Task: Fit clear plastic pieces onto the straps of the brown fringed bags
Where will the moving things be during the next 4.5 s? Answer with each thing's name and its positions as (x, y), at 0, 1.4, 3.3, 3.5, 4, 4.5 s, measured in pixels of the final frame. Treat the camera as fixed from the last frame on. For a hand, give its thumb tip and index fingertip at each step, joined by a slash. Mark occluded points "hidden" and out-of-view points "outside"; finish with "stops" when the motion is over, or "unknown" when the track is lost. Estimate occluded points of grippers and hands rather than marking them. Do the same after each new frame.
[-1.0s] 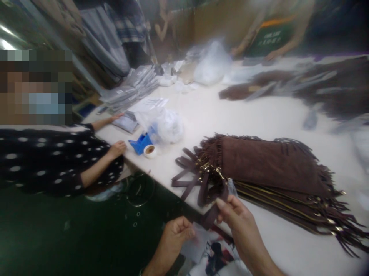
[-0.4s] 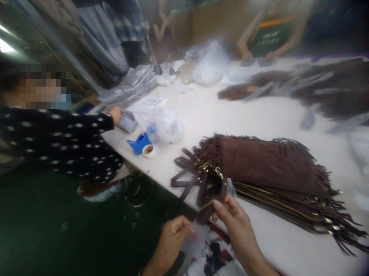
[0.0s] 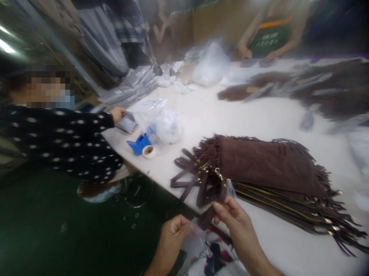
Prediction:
brown fringed bag with wrist strap: (266, 166) (267, 167) (254, 161) (254, 161) (254, 161) (258, 167)
clear plastic strap sleeve: (194, 240) (200, 236) hidden hidden hidden (219, 206)
left hand: (193, 224)/(192, 232) (197, 224)/(200, 229) unknown

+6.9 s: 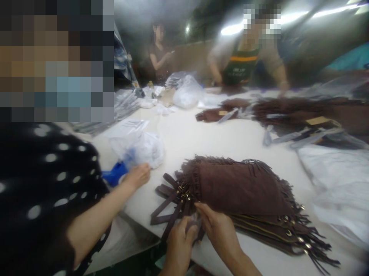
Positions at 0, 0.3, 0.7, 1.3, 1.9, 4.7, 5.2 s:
brown fringed bag with wrist strap: (238, 189) (245, 189) (239, 192) (237, 192) (235, 189) (241, 187) (240, 188)
clear plastic strap sleeve: (194, 228) (200, 233) (199, 245) (199, 250) (200, 248) (196, 267) (190, 270)
left hand: (194, 225)/(198, 221) (199, 214)/(200, 214) (201, 213)/(202, 218) (191, 222)/(195, 219) (199, 217)/(198, 218) (199, 234)/(197, 233) (197, 235)/(197, 233)
right hand: (203, 212)/(195, 205) (206, 215)/(198, 207) (208, 234)/(202, 231) (205, 227)/(206, 228) (207, 226)/(206, 230) (238, 252)/(229, 244) (205, 236)/(195, 240)

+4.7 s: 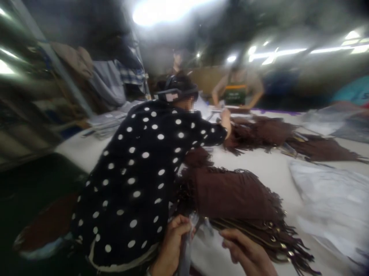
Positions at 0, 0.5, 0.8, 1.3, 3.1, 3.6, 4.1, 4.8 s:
brown fringed bag with wrist strap: (235, 195) (225, 193) (225, 193) (227, 194) (231, 198) (229, 197) stops
clear plastic strap sleeve: (185, 251) (180, 251) (179, 250) (182, 248) (189, 241) (189, 247) (189, 253) (172, 253)
left hand: (190, 225)/(189, 224) (189, 225)/(189, 223) (187, 225)/(189, 223) (190, 225)/(189, 228) (193, 223)/(189, 232) unknown
right hand: (221, 238)/(214, 233) (195, 225)/(187, 227) (196, 225)/(185, 227) (197, 227)/(190, 210) (198, 233)/(193, 229) unknown

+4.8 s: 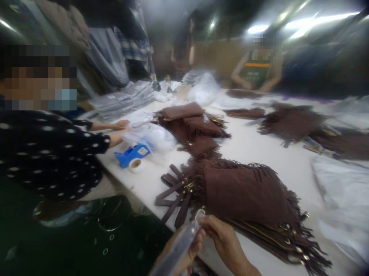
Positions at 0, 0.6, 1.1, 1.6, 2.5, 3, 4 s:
clear plastic strap sleeve: (178, 249) (189, 248) (195, 244) (190, 233) (187, 244) (191, 248) (196, 253)
right hand: (206, 229)/(199, 228) (222, 232)/(215, 218) (221, 230)/(213, 214) (211, 220)/(202, 212) (209, 211)/(206, 212) (207, 211)/(209, 217) (208, 220)/(208, 221)

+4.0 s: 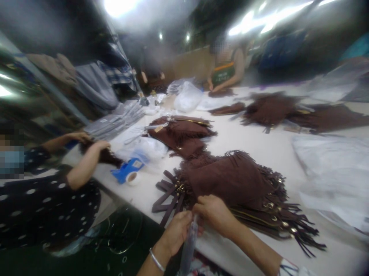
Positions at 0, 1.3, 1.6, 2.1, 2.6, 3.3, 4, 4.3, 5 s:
clear plastic strap sleeve: (189, 245) (192, 240) (195, 241) (200, 242) (202, 244) (198, 248) stops
left hand: (192, 212)/(198, 218) (198, 210)/(199, 212) (199, 212)/(198, 210) (201, 213)/(201, 213) (200, 212)/(200, 217) (200, 209)/(200, 210) (189, 225)/(195, 223) (195, 225)/(198, 221) (196, 222)/(197, 224)
right hand: (198, 214)/(198, 214) (202, 232)/(201, 225) (192, 232)/(191, 224) (201, 231)/(197, 230) (204, 220)/(197, 226) (200, 214)/(194, 220) (201, 214)/(196, 219) (200, 214)/(196, 217) (203, 230)/(200, 229)

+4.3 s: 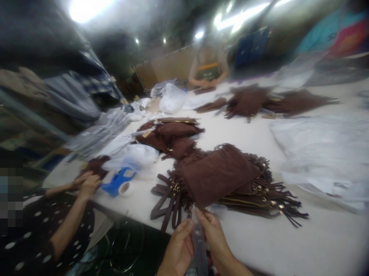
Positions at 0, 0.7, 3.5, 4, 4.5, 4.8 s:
brown fringed bag with wrist strap: (218, 177) (217, 177) hidden (216, 178) (212, 179) (210, 180)
clear plastic strap sleeve: (199, 242) (197, 243) hidden (194, 258) (188, 258) (185, 256)
right hand: (197, 210)/(194, 214) (201, 225)/(199, 225) outside unknown

